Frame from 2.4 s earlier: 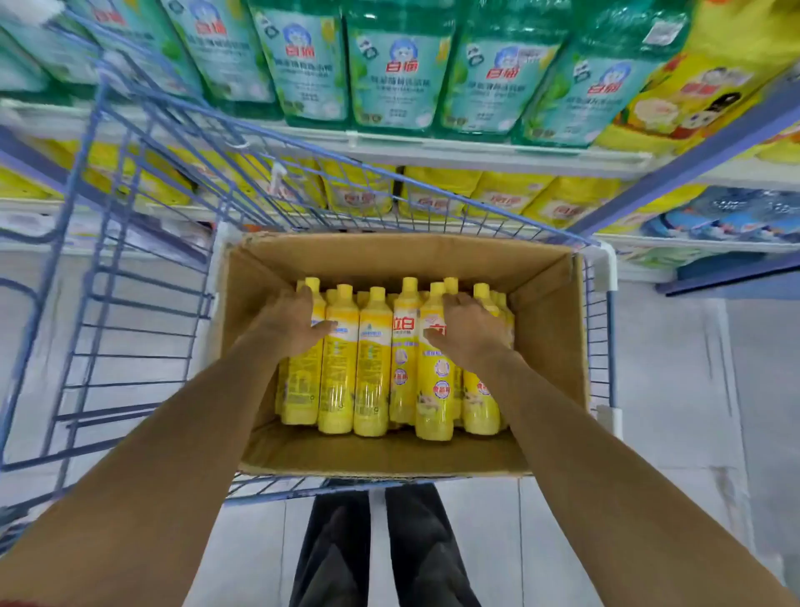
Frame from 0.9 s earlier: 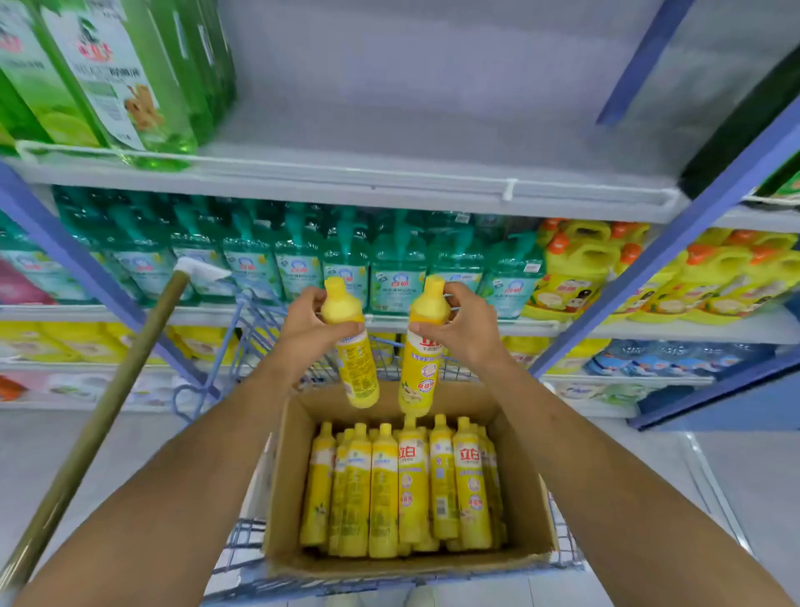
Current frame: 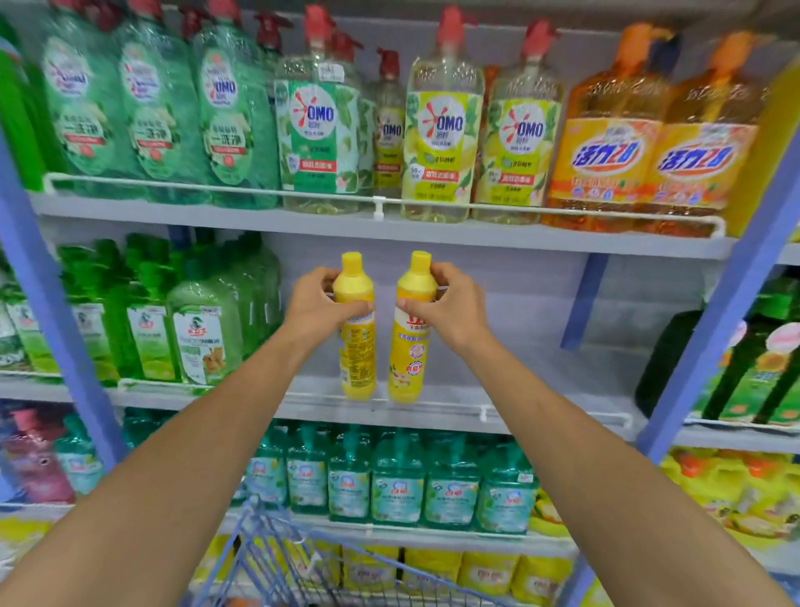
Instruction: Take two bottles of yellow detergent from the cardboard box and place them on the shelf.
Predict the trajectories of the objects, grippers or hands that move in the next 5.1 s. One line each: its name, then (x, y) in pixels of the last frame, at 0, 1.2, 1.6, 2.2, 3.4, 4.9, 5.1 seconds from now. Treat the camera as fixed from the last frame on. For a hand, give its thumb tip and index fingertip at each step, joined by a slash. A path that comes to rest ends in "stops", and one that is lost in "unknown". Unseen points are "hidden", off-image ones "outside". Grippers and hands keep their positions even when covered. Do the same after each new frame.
yellow detergent bottle: (356, 325) (373, 327) (372, 329) (370, 331) (371, 301) (375, 293) (376, 293)
yellow detergent bottle: (411, 328) (402, 330) (402, 330) (400, 328) (397, 305) (401, 295) (400, 295)
left hand: (372, 310)/(347, 285) (380, 353)/(372, 331) (383, 360)/(378, 335) (375, 371)/(368, 345) (381, 335)/(368, 323) stops
right hand: (400, 302)/(422, 271) (393, 343)/(408, 324) (389, 341)/(410, 328) (394, 353)/(406, 329) (388, 343)/(401, 329) (392, 333)/(405, 321) (391, 332)/(403, 322)

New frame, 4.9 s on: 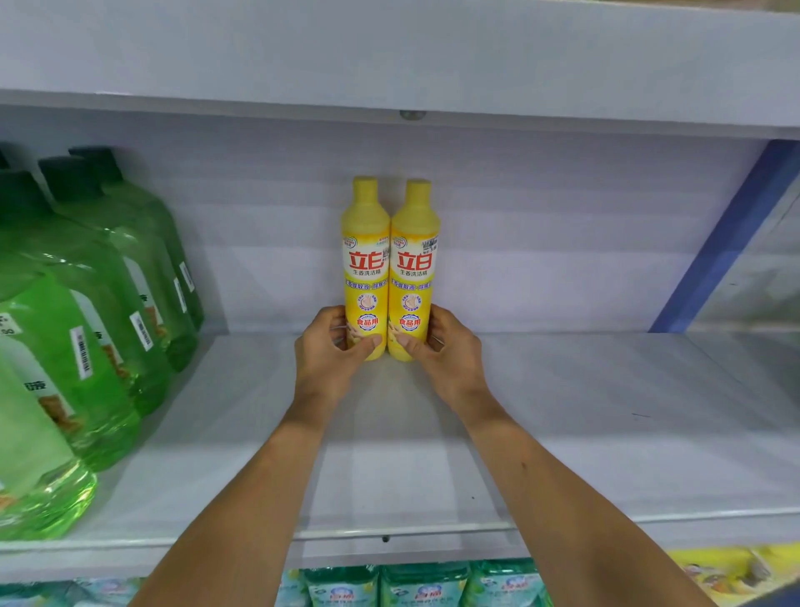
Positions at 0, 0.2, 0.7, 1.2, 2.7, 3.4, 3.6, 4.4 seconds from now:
yellow detergent bottle: hidden hidden hidden (302, 406) hidden outside outside outside
yellow detergent bottle: hidden hidden hidden (468, 394) hidden outside outside outside
left hand: (381, 337)/(357, 310) (380, 339)/(362, 316) (373, 400)/(351, 350) (369, 573)/(320, 450) outside outside outside outside
right hand: (399, 338)/(418, 310) (398, 337)/(415, 314) (431, 387)/(449, 337) (433, 553)/(453, 439) outside outside outside outside

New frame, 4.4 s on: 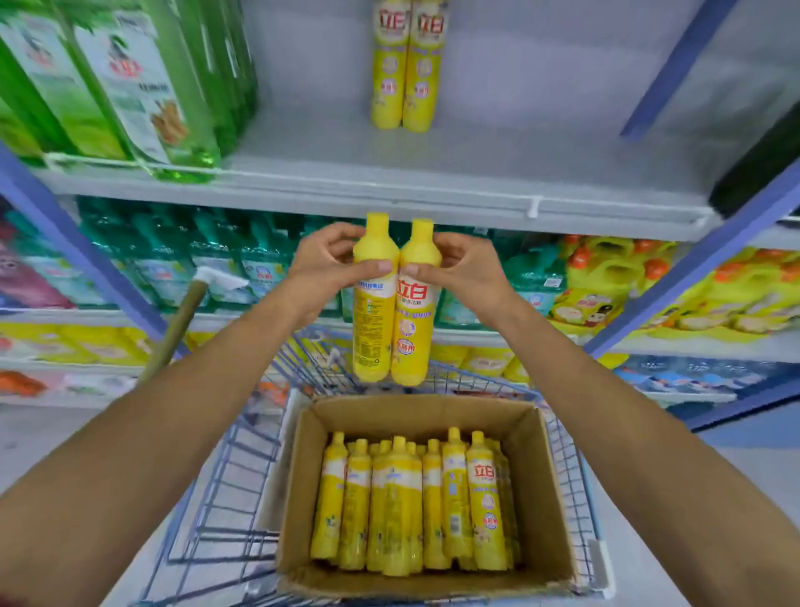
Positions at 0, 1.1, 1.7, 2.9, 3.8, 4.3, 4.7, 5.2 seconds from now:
yellow detergent bottle: (374, 298) (389, 81) (389, 84) (390, 85) (389, 77) (389, 54) stops
yellow detergent bottle: (415, 303) (433, 89) (436, 91) (437, 92) (432, 82) (428, 57) stops
left hand: (385, 267)/(370, 238) (408, 39)/(380, 11) (396, 112)/(376, 83) (407, 127)/(378, 95) (398, 137)/(380, 106) (397, 113)/(379, 91) (399, 108)/(379, 84) (399, 106)/(379, 84)
right hand: (413, 272)/(419, 247) (428, 51)/(445, 16) (431, 95)/(446, 71) (421, 118)/(452, 93) (411, 137)/(433, 115) (411, 110)/(426, 93) stops

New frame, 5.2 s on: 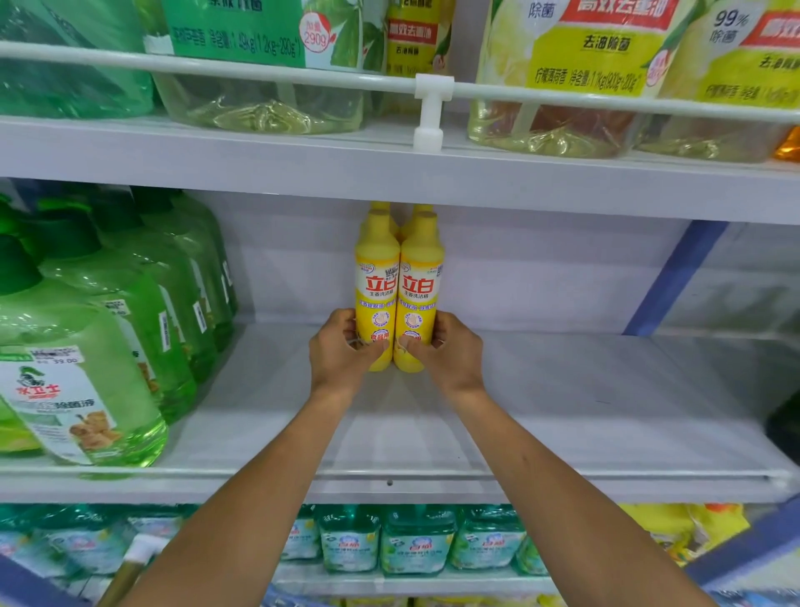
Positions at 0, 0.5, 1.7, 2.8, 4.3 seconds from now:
yellow detergent bottle: (376, 292) (378, 262) stops
yellow detergent bottle: (418, 293) (423, 260) stops
left hand: (389, 342)/(365, 318) (382, 348)/(353, 321) outside outside outside
right hand: (402, 340)/(419, 321) (410, 343)/(439, 319) outside outside outside

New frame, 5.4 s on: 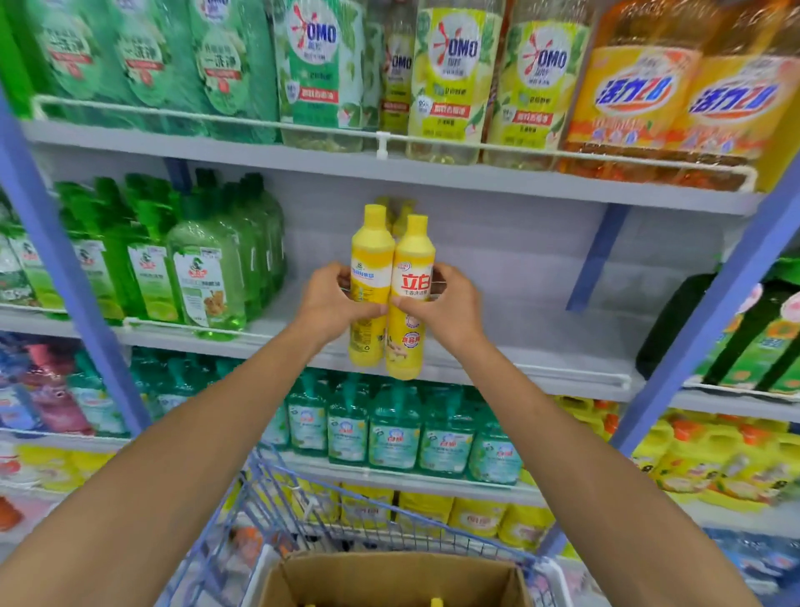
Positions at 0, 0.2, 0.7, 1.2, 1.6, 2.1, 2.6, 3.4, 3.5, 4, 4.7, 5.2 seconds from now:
yellow detergent bottle: (370, 287) (366, 270) (364, 277) (363, 285) (365, 284) (364, 282) (366, 282) (369, 274) (370, 272) (371, 266) stops
yellow detergent bottle: (409, 298) (407, 275) (397, 284) (396, 290) (397, 290) (396, 288) (396, 288) (400, 279) (400, 276) (400, 269) stops
left hand: (386, 311)/(361, 282) (383, 296)/(358, 268) (381, 296)/(359, 275) (372, 309)/(361, 284) (375, 307)/(360, 288) (376, 306)/(362, 288) (377, 317)/(362, 298) (376, 313)/(368, 300) (376, 311)/(368, 297) (377, 302)/(369, 290) (378, 301)/(370, 286) (375, 301)/(365, 292)
right hand: (392, 299)/(416, 273) (391, 278)/(417, 254) (381, 287)/(406, 263) (384, 309)/(406, 289) (383, 311)/(407, 297) (384, 311)/(407, 296) (381, 319)/(405, 302) (384, 313)/(403, 303) (385, 310)/(404, 301) (386, 302)/(405, 295) (385, 301)/(405, 295) (391, 300)/(413, 290)

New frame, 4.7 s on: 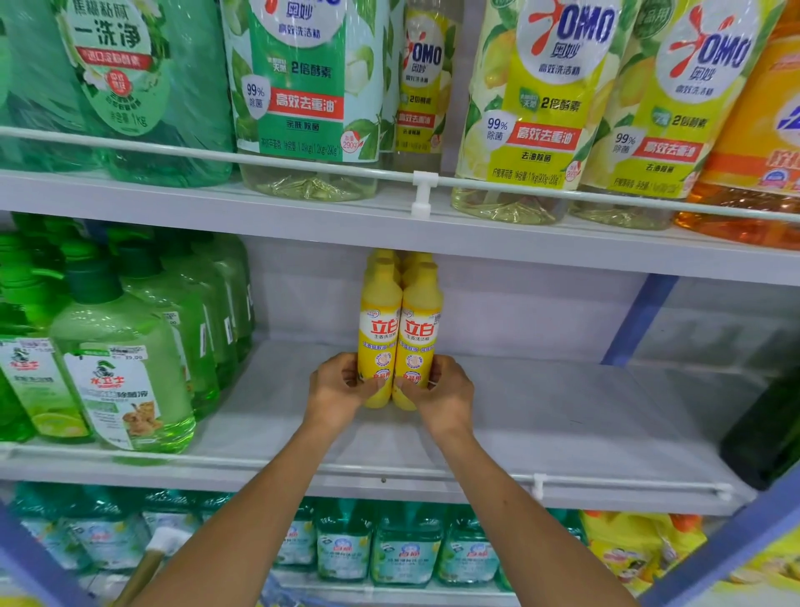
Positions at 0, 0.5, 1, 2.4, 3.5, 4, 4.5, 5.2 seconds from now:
left hand: (385, 383)/(375, 364) (383, 387)/(366, 369) (375, 480)/(344, 421) outside outside outside outside outside
right hand: (395, 381)/(420, 369) (405, 385)/(431, 364) (410, 464)/(423, 402) outside outside outside outside outside

